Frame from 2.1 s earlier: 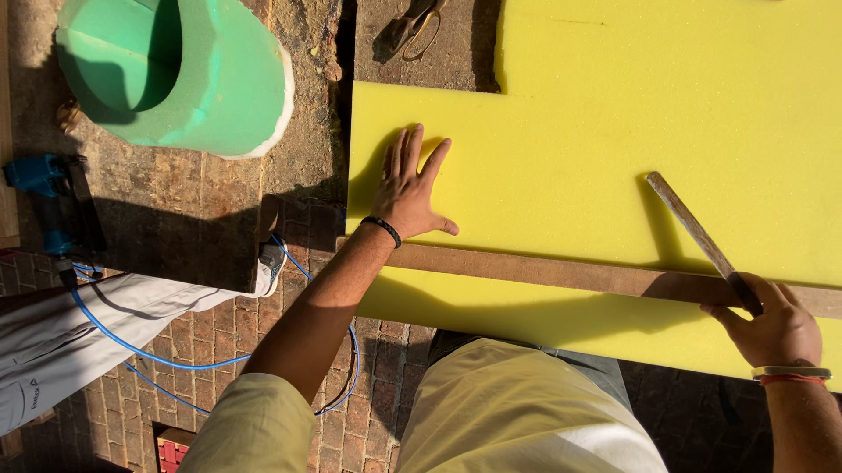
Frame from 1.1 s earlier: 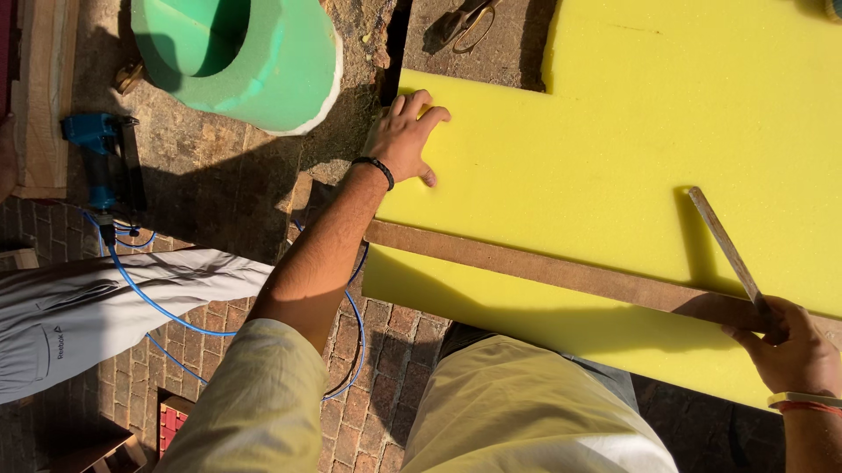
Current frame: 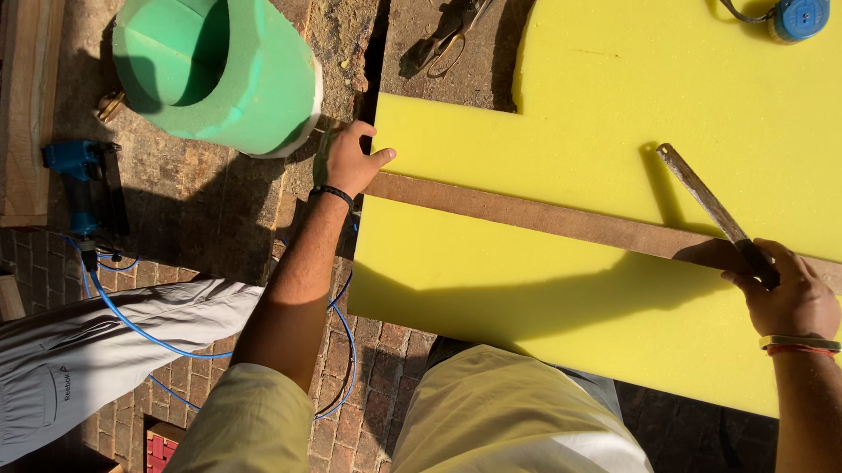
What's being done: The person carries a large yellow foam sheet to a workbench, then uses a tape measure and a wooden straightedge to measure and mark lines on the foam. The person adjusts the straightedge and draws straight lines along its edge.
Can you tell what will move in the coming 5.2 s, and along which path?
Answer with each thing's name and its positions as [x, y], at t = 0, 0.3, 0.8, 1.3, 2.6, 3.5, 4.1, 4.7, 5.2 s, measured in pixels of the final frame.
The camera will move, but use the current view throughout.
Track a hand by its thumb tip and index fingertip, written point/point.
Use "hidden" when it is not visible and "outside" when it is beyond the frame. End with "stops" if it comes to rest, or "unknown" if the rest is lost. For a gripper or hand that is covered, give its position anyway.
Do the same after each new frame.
long wooden straightedge: [618, 233] [612, 228] [605, 237] [707, 264] [703, 256] [600, 205] [533, 182] [541, 185] [542, 182]
metal hacksaw blade: [716, 212] [719, 209] [718, 216] outside outside [696, 65] [408, 145] [409, 146] [454, 149]
left hand: [391, 155]/[372, 134] [382, 181]/[362, 165] [378, 189]/[359, 173] [532, 190]/[531, 160] [725, 225]/[771, 117] [520, 196]/[463, 186] [523, 187]/[437, 167] [526, 184]/[440, 157] [527, 183]/[442, 166]
right hand: [728, 278]/[763, 260] [730, 272]/[760, 254] [728, 276]/[760, 256] outside outside [758, 140]/[736, 131] [453, 153]/[424, 136] [466, 157]/[438, 144] [495, 164]/[465, 150]

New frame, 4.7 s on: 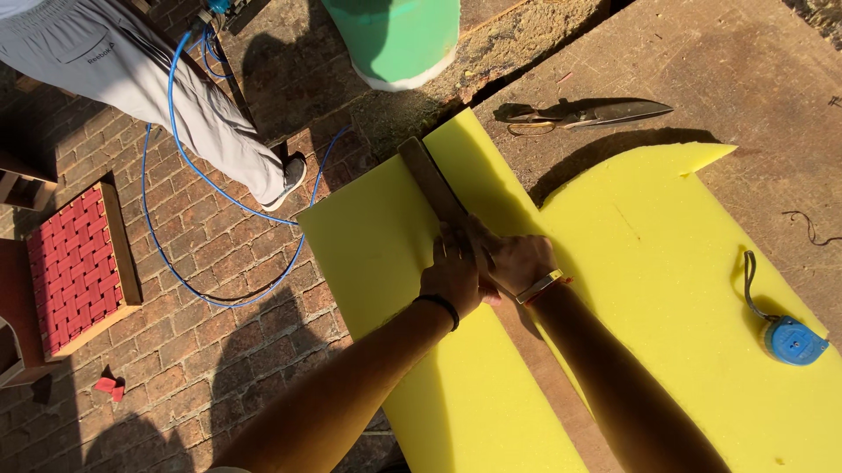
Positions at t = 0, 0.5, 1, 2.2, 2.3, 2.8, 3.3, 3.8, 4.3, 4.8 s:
long wooden straightedge: [516, 321] [518, 320] [558, 355] [604, 457] [602, 457] outside outside outside outside outside
metal hacksaw blade: [451, 194] [471, 224] [592, 391] outside outside outside outside outside outside outside
left hand: [500, 303]/[464, 223] [502, 304]/[461, 231] [502, 285]/[461, 212] [577, 446]/[550, 370] [572, 437]/[546, 363] outside/[605, 457] outside outside outside outside
right hand: [479, 242]/[471, 214] [489, 263]/[476, 230] outside/[624, 435] outside outside outside outside outside outside outside

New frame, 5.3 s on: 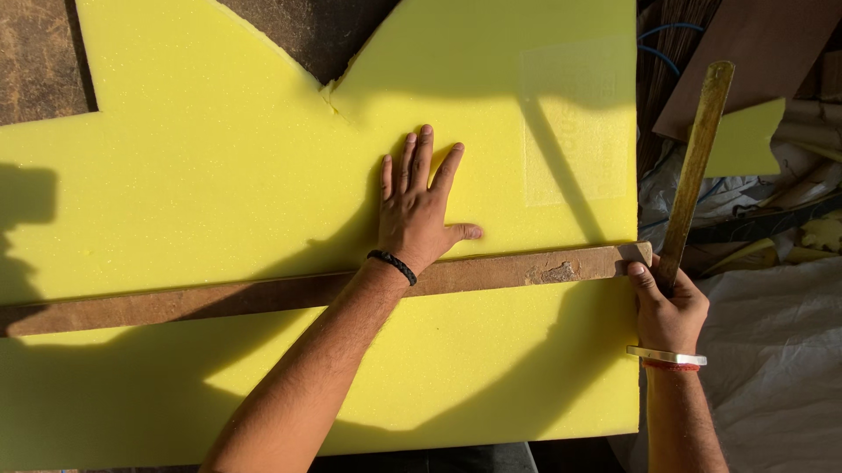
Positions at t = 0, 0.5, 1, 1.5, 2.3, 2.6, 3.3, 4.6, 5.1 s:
long wooden straightedge: [316, 290] [306, 286] [172, 263] [69, 279] [87, 281] [174, 285] [308, 305] [84, 278] [1, 289]
metal hacksaw blade: [693, 173] [713, 156] [226, 122] outside outside [46, 133] [592, 169] outside outside
left hand: [481, 237]/[457, 142] [457, 220]/[445, 160] [33, 282]/outside [12, 261]/outside [34, 263]/outside [66, 252]/outside [500, 255]/[499, 148] [78, 281]/outside [75, 281]/outside
right hand: [639, 265]/[641, 255] [645, 248]/[668, 232] [287, 187]/[282, 168] outside [4, 202]/[8, 189] [147, 202]/[147, 191] [554, 277]/[562, 266] [17, 249]/outside outside

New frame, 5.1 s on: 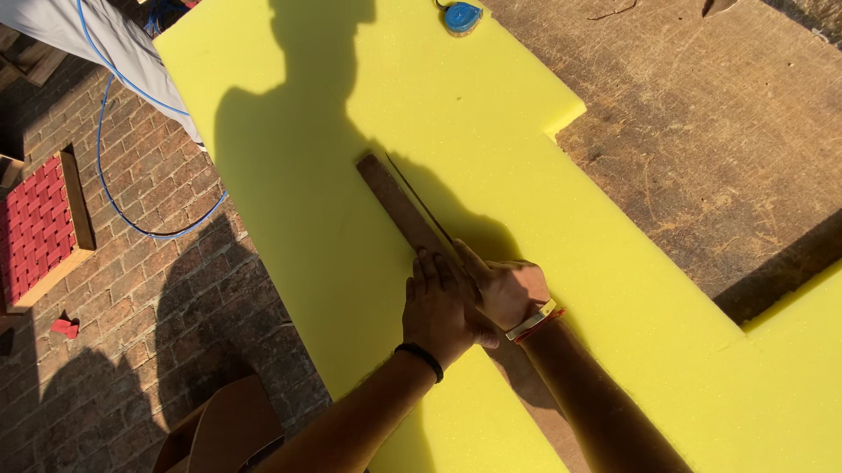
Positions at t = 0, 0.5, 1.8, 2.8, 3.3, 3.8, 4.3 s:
long wooden straightedge: [507, 352] [507, 359] outside outside outside outside outside
metal hacksaw blade: [428, 213] [421, 215] outside outside outside [621, 462] [628, 389]
left hand: [496, 347]/[437, 257] [494, 336]/[438, 245] outside [584, 472]/[535, 392] outside outside/[430, 455] [379, 392]/[386, 373]
right hand: [465, 278]/[457, 238] [466, 291]/[452, 245] outside outside outside outside [628, 470]/[675, 468]

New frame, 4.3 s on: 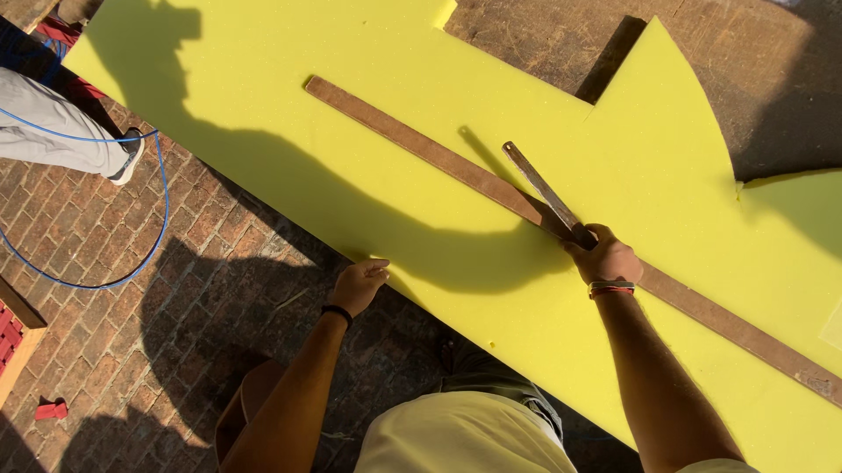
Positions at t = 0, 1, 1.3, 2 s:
long wooden straightedge: [579, 239] [614, 171] [620, 175] [514, 249]
metal hacksaw blade: [547, 193] [444, 216] [459, 232] [459, 232]
left hand: [385, 274]/[384, 264] [397, 175]/[405, 165] [403, 153]/[410, 148] [400, 148]/[403, 127]
right hand: [563, 243]/[590, 230] [487, 244]/[518, 217] [557, 172]/[605, 134] [451, 223]/[467, 203]

